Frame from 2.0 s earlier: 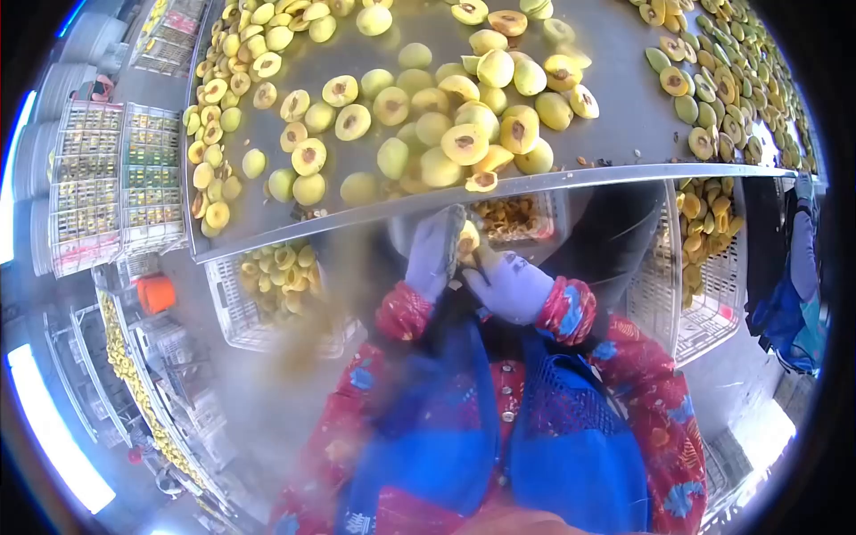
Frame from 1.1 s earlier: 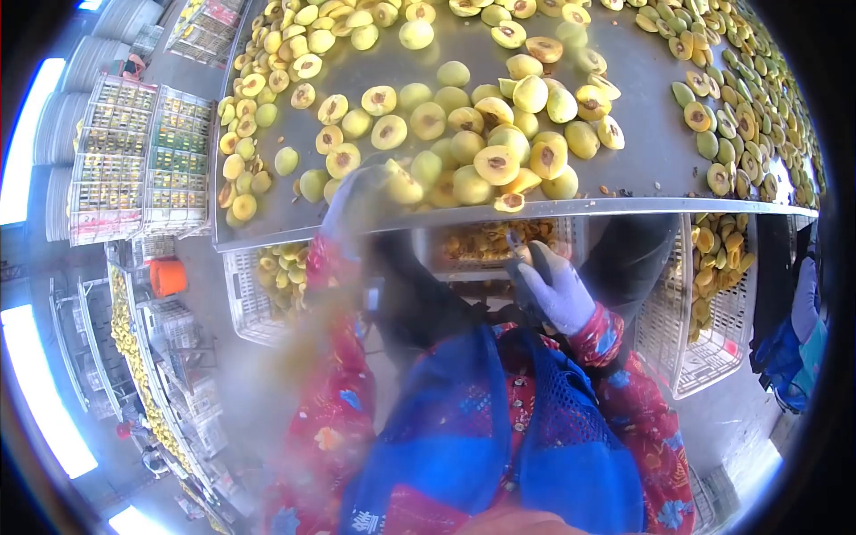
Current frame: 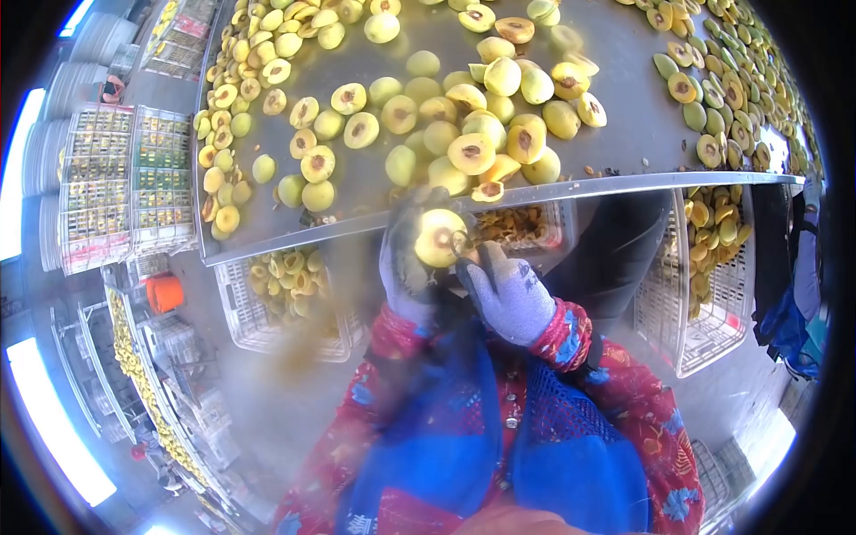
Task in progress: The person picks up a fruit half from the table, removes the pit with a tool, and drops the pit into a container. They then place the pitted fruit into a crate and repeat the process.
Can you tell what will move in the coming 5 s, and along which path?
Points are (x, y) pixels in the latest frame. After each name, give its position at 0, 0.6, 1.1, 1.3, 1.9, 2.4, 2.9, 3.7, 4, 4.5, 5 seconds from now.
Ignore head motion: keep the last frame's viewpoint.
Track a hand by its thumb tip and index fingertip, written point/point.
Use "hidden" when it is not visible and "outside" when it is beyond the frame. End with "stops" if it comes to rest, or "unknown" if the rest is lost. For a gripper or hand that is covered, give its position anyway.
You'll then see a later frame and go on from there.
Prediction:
pitting tool with wooden handle: (468, 251) (487, 266) (487, 259) (488, 262) (520, 267) (456, 243) (470, 262) (505, 264) (518, 271) (553, 292) (541, 304)
yellow-green fruit half: (440, 237) (465, 245) (477, 245) (476, 249) hidden hidden hidden hidden hidden hidden hidden
yellow-green fruit half: (317, 195) (317, 195) (317, 195) (317, 195) (315, 192) (406, 229) (451, 233) hidden hidden hidden hidden
yellow-green fruit half: (317, 163) (317, 163) (317, 163) (317, 163) (317, 163) (317, 163) (317, 163) (317, 163) (366, 165) (434, 187) (509, 257)
fruit pit with yellow flesh: hidden hidden hidden hidden hidden hidden hidden (492, 258) (378, 298) (528, 281) hidden
left hand: (465, 242)/(425, 196) (469, 247)/(464, 218) (468, 221)/(481, 227) (463, 225)/(477, 228) (326, 192)/(296, 189) (372, 203)/(408, 195) (425, 222)/(432, 209) (286, 213)/(264, 215) (350, 165)/(334, 148) (393, 193)/(388, 176) (507, 258)/(500, 222)
right hand: (464, 276)/(477, 264) (477, 259)/(468, 278) (474, 270)/(483, 275) (476, 278)/(492, 273) (508, 239)/(497, 259) (462, 273)/(466, 243) (460, 266)/(462, 274) (504, 278)/(516, 266) (452, 356)/(462, 308) (556, 313)/(557, 307) (537, 263)/(512, 290)

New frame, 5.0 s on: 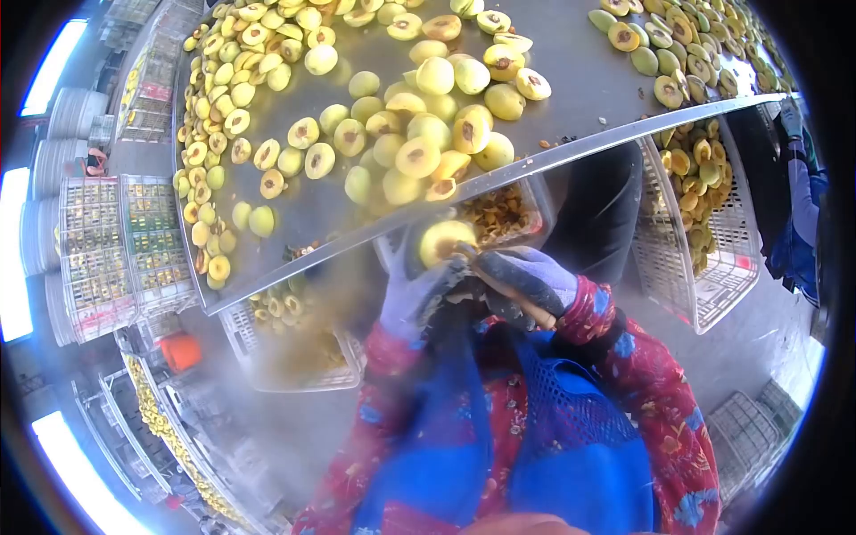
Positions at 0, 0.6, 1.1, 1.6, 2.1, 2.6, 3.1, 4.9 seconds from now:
pitting tool with wooden handle: (506, 288) (477, 321) (483, 320) (492, 278) (475, 227) (421, 252) (438, 244) (452, 255)
yellow-green fruit half: (447, 245) (438, 325) (443, 273) (354, 255) hidden hidden hidden hidden
yellow-green fruit half: (358, 185) (358, 185) (358, 185) (358, 185) (355, 175) (416, 242) (399, 226) (378, 261)
left hand: (459, 249)/(448, 215) (396, 294)/(443, 272) (425, 260)/(443, 244) (346, 243)/(352, 231) (359, 173)/(347, 167) (396, 245)/(383, 219) (402, 236)/(387, 207) (355, 253)/(352, 240)
right hand: (489, 247)/(473, 280) (460, 335)/(479, 323) (456, 289)/(451, 327) (470, 241)/(450, 283) (476, 241)/(485, 229) (422, 273)/(431, 249) (435, 264)/(443, 255) (453, 273)/(460, 259)

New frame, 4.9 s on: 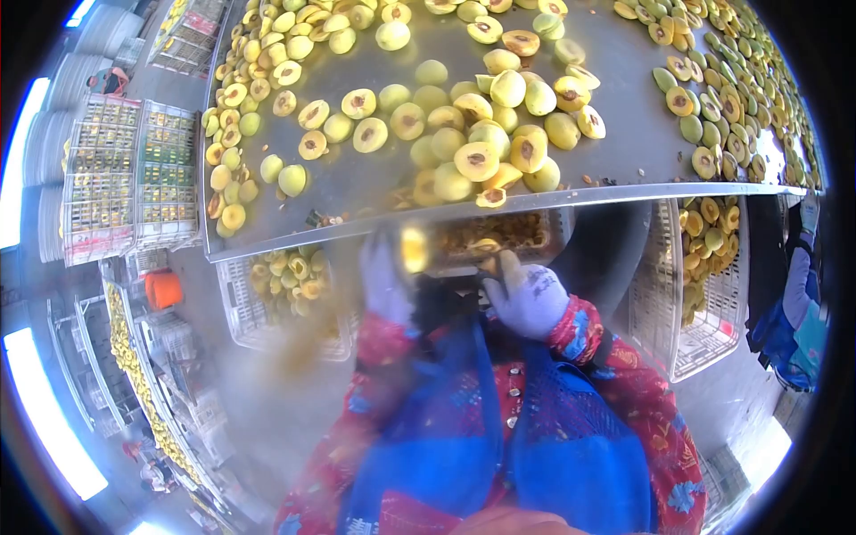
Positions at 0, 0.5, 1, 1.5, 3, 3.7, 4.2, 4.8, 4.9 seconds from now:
pitting tool with wooden handle: (492, 262) (506, 261) (463, 257) (471, 264) (500, 253) (501, 252) (479, 266) (528, 272) (524, 272)
yellow-green fruit half: (292, 179) (295, 174) (428, 236) (456, 249) hidden hidden hidden hidden hidden
yellow-green fruit half: (428, 187) (428, 187) (428, 187) (428, 187) (428, 187) (404, 192) (465, 240) hidden hidden
left hand: (399, 238)/(395, 223) (309, 168)/(287, 163) (403, 236)/(415, 207) (457, 245)/(459, 223) (356, 255)/(331, 242) (415, 199)/(402, 174) (453, 249)/(437, 221) (345, 229)/(303, 218) (427, 209)/(390, 178)
right hand: (490, 279)/(498, 267) (502, 262)/(498, 273) (464, 285)/(472, 263) (470, 284)/(474, 268) (491, 261)/(497, 250) (502, 270)/(501, 261) (470, 285)/(475, 272) (523, 239)/(508, 271) (517, 239)/(502, 271)

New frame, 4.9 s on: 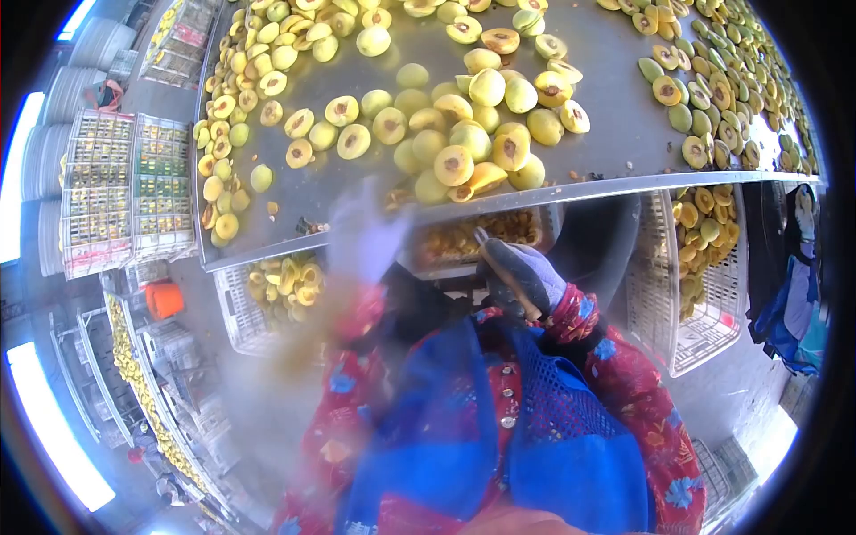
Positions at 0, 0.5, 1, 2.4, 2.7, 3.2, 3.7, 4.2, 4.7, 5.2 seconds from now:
pitting tool with wooden handle: (506, 272) (477, 248) (466, 261) (471, 262) (478, 276) (482, 283) (475, 277) (489, 295) (484, 289) (471, 270)
yellow-green fruit half: (431, 187) (427, 224) (451, 239) (459, 247) (462, 245) (467, 243) (460, 248) (476, 247) (467, 249) (466, 252)
left hand: (408, 213)/(371, 183) (403, 228)/(403, 200) (437, 245)/(419, 220) (464, 248)/(440, 217) (449, 240)/(439, 218) (448, 241)/(432, 217) (436, 247)/(437, 224) (452, 243)/(453, 219) (437, 233)/(447, 224) (443, 224)/(473, 228)
right hand: (497, 239)/(484, 271) (478, 271)/(480, 258) (458, 281)/(464, 266) (465, 274)/(474, 275) (463, 281)/(464, 285) (468, 268)/(466, 276) (464, 273)/(465, 289) (470, 269)/(460, 281) (470, 279)/(466, 287) (466, 279)/(479, 275)

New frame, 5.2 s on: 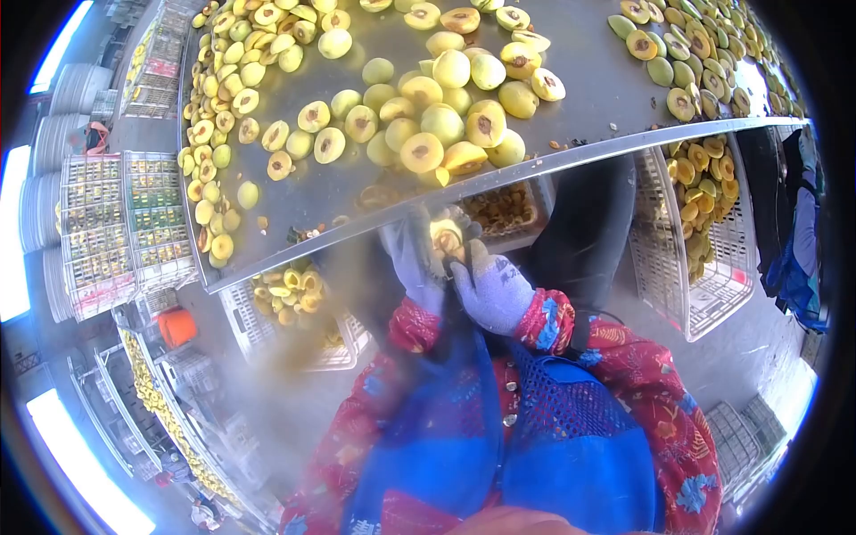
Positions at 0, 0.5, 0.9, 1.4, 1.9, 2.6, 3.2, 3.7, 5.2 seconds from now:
pitting tool with wooden handle: (457, 257) (474, 283) (490, 296) (474, 257) (506, 251) (468, 235) (495, 286) (500, 256) (497, 240)
yellow-green fruit half: (445, 239) (447, 242) (450, 246) (413, 238) hidden hidden hidden hidden hidden
yellow-green fruit half: (421, 152) (421, 152) (421, 152) (421, 152) (424, 150) (449, 221) (459, 227) (384, 240) hidden
yellow-green fruit half: (380, 148) (380, 148) (380, 148) (380, 148) (380, 148) (380, 148) (380, 148) (380, 148) (385, 178)
left hand: (417, 214)/(452, 214) (422, 236)/(411, 218) (432, 229)/(442, 222) (414, 221)/(408, 216) (420, 154)/(386, 145) (427, 207)/(429, 194) (446, 221)/(446, 205) (369, 232)/(357, 217) (378, 178)/(379, 162)
right hand: (453, 267)/(467, 261) (452, 263)/(457, 283) (465, 251)/(459, 286) (467, 273)/(474, 257) (493, 231)/(484, 246) (461, 255)/(477, 240) (464, 257)/(458, 275) (498, 220)/(484, 251) (489, 246)/(485, 259)

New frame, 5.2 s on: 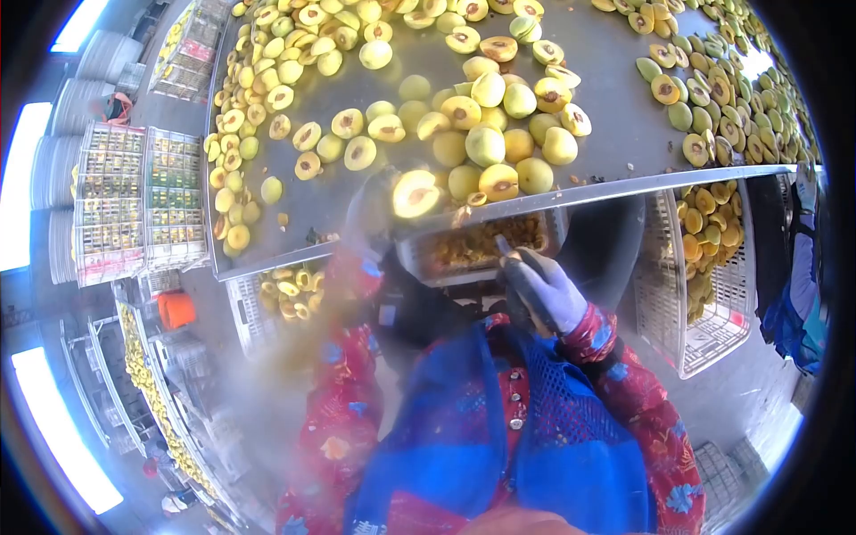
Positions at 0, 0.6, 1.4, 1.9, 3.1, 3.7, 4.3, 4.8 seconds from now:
pitting tool with wooden handle: (515, 263) (474, 260) (480, 263) (501, 296) (502, 268) (490, 255) (449, 254) (468, 251)
yellow-green fruit half: (415, 193) (462, 240) (462, 245) (481, 238) (380, 270) hidden hidden hidden
yellow-green fruit half: (360, 152) (360, 152) (360, 152) (360, 152) (360, 152) (375, 152) (427, 243) (433, 241)
left hand: (409, 192)/(410, 177) (445, 231)/(440, 220) (457, 240)/(444, 217) (460, 222)/(469, 213) (354, 260)/(361, 253) (382, 147)/(358, 133) (408, 217)/(434, 220) (437, 249)/(417, 217)
right hand: (508, 268)/(502, 280) (462, 283)/(466, 267) (471, 269)/(473, 276) (483, 258)/(468, 285) (496, 238)/(464, 258) (489, 253)/(482, 270) (445, 275)/(459, 264) (464, 276)/(467, 265)

